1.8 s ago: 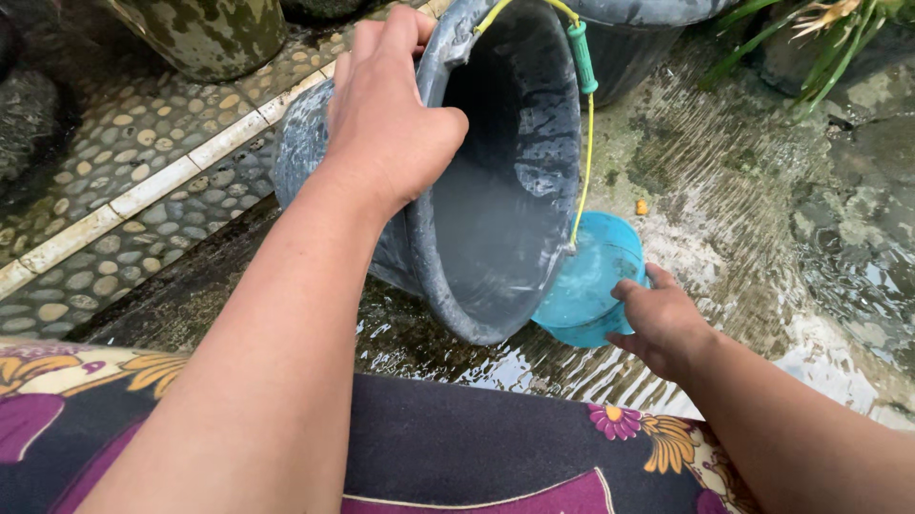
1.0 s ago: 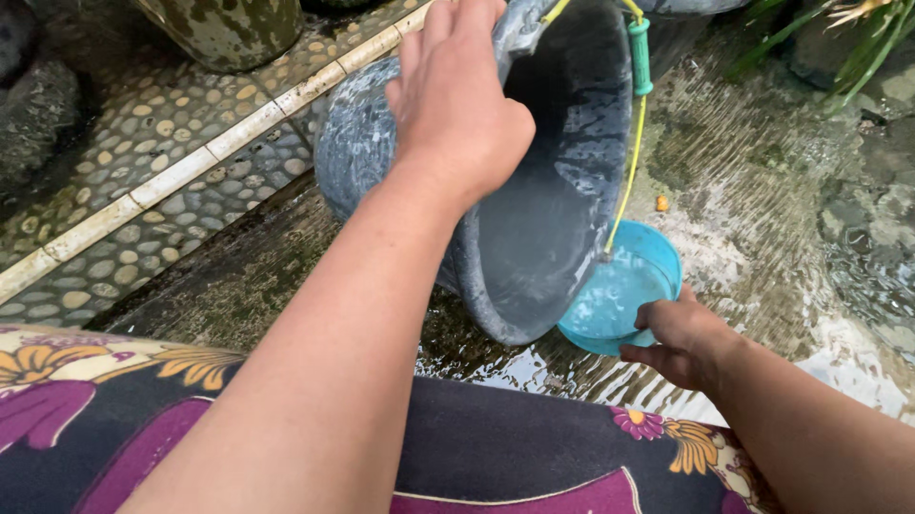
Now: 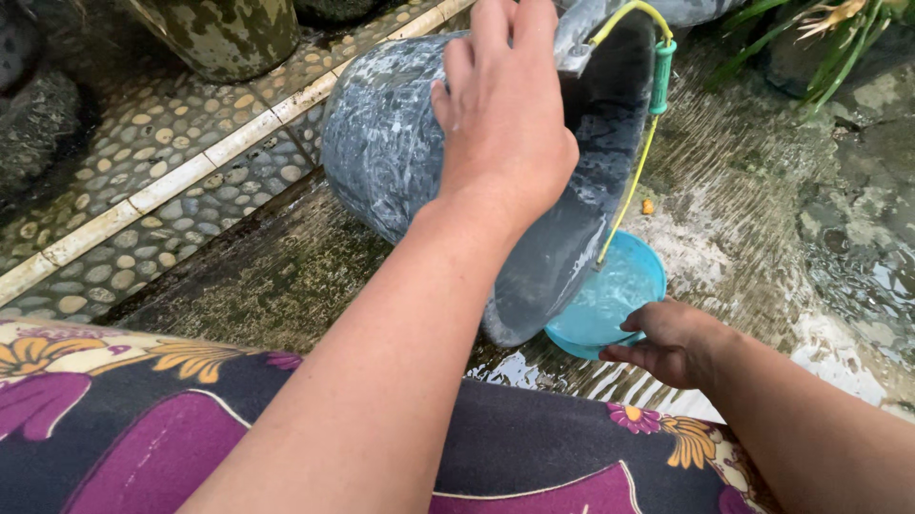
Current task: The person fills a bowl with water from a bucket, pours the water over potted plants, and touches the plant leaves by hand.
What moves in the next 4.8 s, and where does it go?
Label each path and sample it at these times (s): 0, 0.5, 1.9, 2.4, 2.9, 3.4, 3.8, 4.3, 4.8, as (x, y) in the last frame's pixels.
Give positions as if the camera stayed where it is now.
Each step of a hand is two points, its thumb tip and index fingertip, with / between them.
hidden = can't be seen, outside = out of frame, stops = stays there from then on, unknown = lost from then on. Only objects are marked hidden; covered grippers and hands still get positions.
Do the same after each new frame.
dark gray bucket with yellow handle: (500, 164) (491, 169) (423, 133) (392, 105) stops
light blue plastic bowl: (609, 297) (610, 296) (630, 281) (669, 269) (737, 249) (743, 181) (911, 42) hidden hidden
left hand: (533, 131)/(548, 19) (527, 124)/(537, 17) (314, 174)/(276, 165) (514, 85)/(458, 46) (714, 234)/(602, 231) (699, 200)/(623, 169) outside unknown
right hand: (625, 320)/(622, 323) (635, 325)/(640, 294) (663, 334)/(659, 336) (729, 313)/(726, 313) (820, 300)/(810, 303) (833, 247)/(802, 256) outside unknown

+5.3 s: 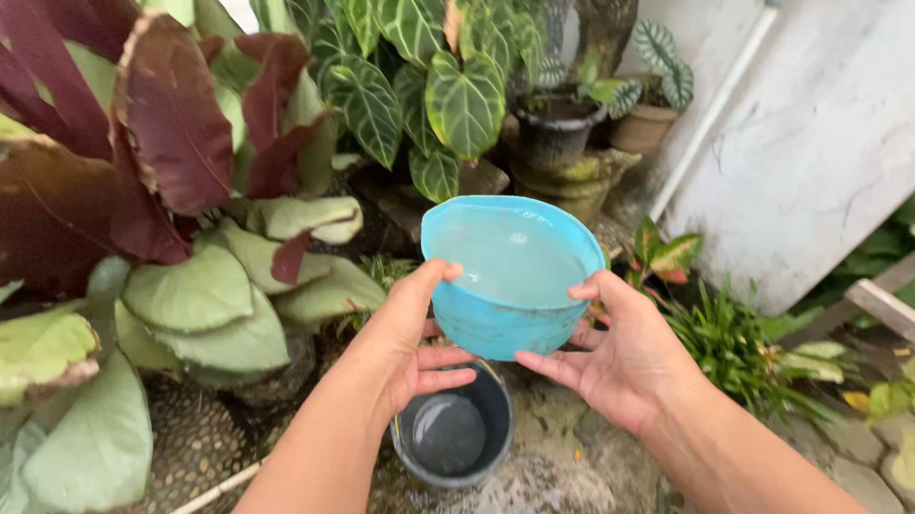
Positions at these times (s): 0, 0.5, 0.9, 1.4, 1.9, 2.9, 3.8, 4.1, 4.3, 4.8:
light blue plastic bowl: (512, 276) (398, 1) outside outside outside outside outside outside outside (223, 12)
left hand: (453, 262)/(445, 281) (308, 16)/(284, 22) (327, 14)/outside (333, 47)/(332, 23) (346, 58)/(347, 32) (365, 69)/(343, 34) (347, 100)/(340, 88) (312, 86)/(321, 88) (250, 71)/(250, 73) (178, 158)/(172, 162)
right hand: (577, 285)/(569, 282) outside outside outside outside outside outside outside outside outside

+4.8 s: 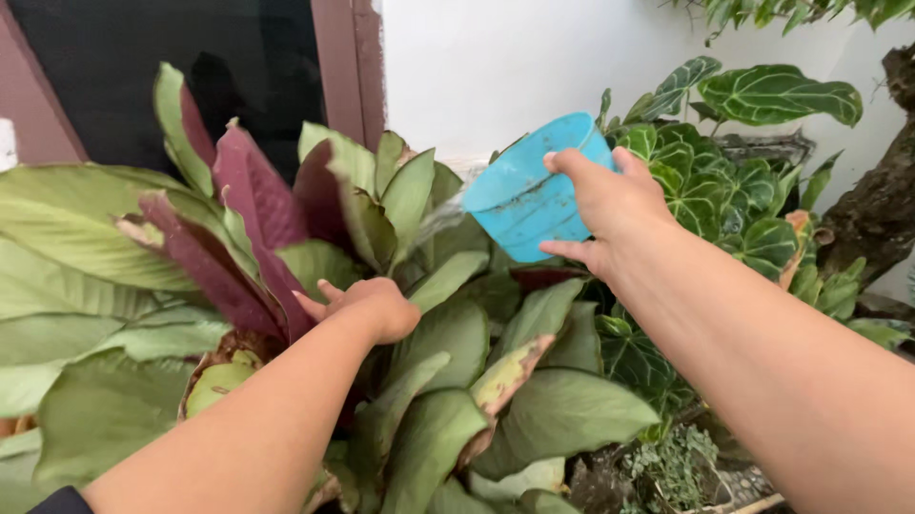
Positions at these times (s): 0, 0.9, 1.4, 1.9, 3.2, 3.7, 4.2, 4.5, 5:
light blue plastic bowl: (539, 188) (546, 439) (257, 466) outside outside outside outside outside hidden
left hand: (402, 309)/(383, 296) outside/(89, 490) outside/(107, 513) outside outside outside outside outside outside
right hand: (551, 162)/(616, 147) (552, 445)/(662, 370) (203, 482)/(385, 401) outside outside outside outside outside unknown

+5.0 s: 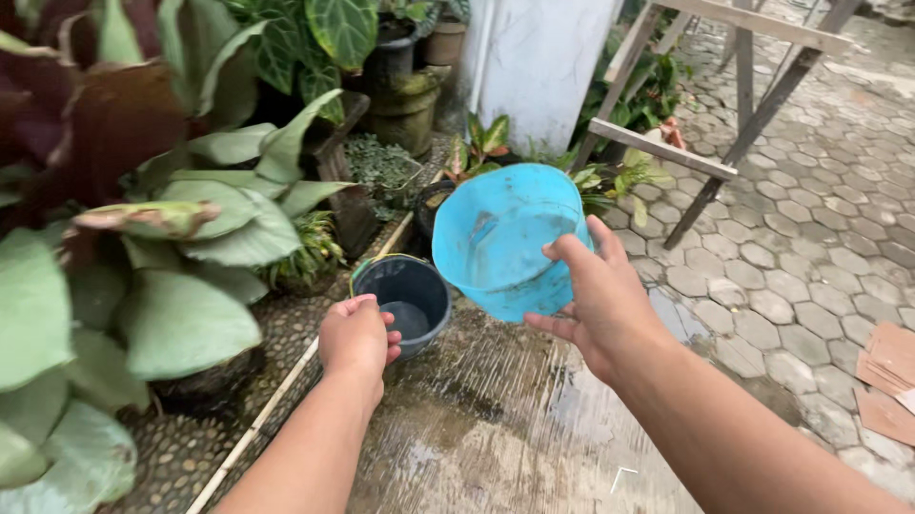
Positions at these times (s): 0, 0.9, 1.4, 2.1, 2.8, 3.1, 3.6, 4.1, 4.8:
dark gray bucket with yellow handle: (403, 304) (403, 304) (409, 296) (404, 317) (470, 211) (499, 144) (535, 93) (557, 76) (639, 70)
light blue plastic bowl: (512, 243) (526, 267) (516, 306) (523, 303) (556, 267) (554, 243) (554, 226) (549, 227) (590, 229)
left hand: (371, 301)/(376, 303) (419, 290)/(406, 291) (418, 326)/(404, 336) (387, 314)/(382, 315) (428, 208)/(425, 207) (464, 138)/(462, 135) (511, 80)/(510, 81) (542, 70)/(541, 66) (626, 73)/(630, 65)
right hand: (549, 246)/(594, 221) (551, 264)/(552, 275) (536, 305)/(543, 313) (542, 302)/(548, 308) (565, 269)/(589, 259) (566, 245)/(586, 240) (572, 224)/(576, 220) (569, 225)/(574, 225) (617, 226)/(613, 233)

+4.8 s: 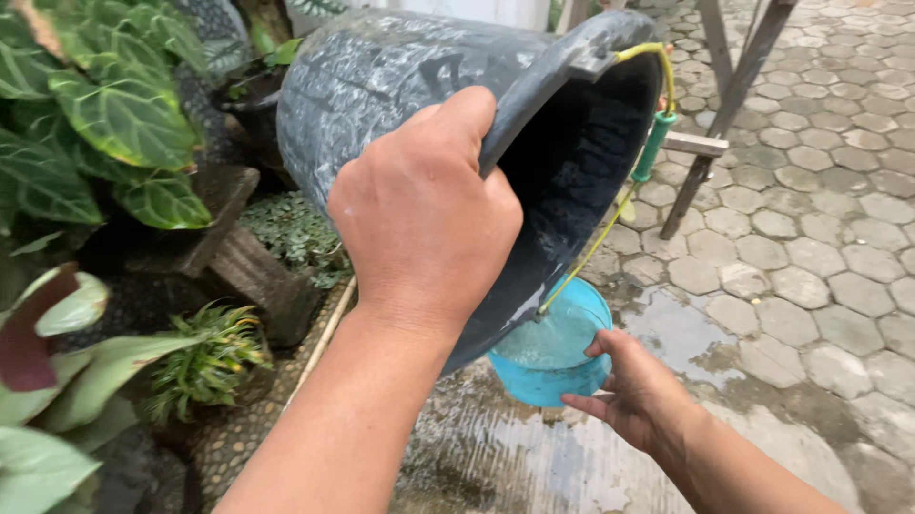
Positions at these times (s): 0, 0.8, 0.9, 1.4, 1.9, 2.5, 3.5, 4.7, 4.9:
dark gray bucket with yellow handle: (479, 171) (566, 223) (577, 229) (604, 245) (608, 255) (597, 260) (707, 264) stops
light blue plastic bowl: (552, 344) (844, 268) (888, 218) (896, 122) (799, 115) (784, 108) (741, 89) (641, 46) (654, 32)
right hand: (590, 349)/(596, 334) (908, 300)/(885, 307) outside outside (853, 117)/(837, 115) (837, 107)/(820, 108) (790, 78)/(766, 92) (668, 32)/(657, 43) (686, 21)/(678, 32)

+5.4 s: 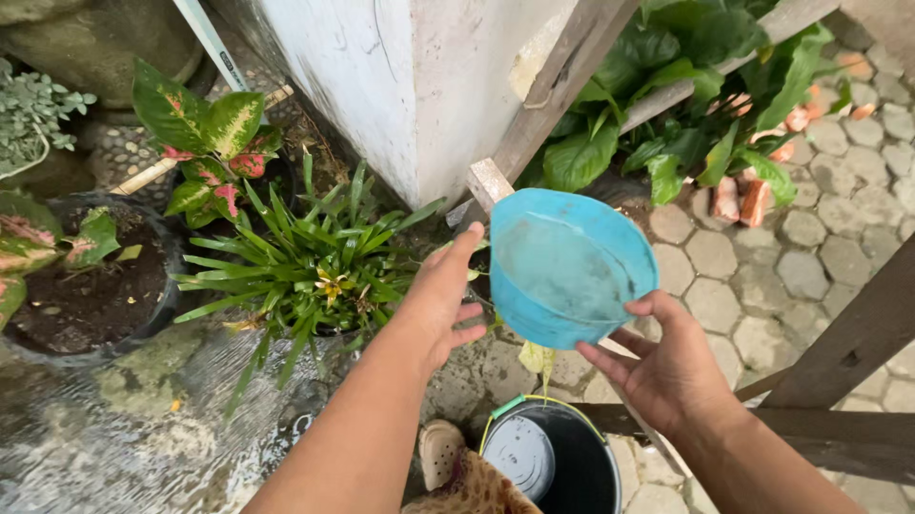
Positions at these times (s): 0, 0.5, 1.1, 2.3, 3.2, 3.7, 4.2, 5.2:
light blue plastic bowl: (572, 268) (647, 238) (726, 236) (378, 246) (204, 183) outside outside outside
left hand: (478, 229)/(460, 247) (464, 250)/(465, 261) (482, 229)/(483, 238) (268, 306)/(288, 311) (45, 243)/(90, 256) outside outside outside
right hand: (635, 307)/(623, 294) (703, 280)/(721, 255) (739, 254)/(804, 240) (412, 236)/(454, 204) (203, 151)/(245, 158) outside outside/(21, 78) outside

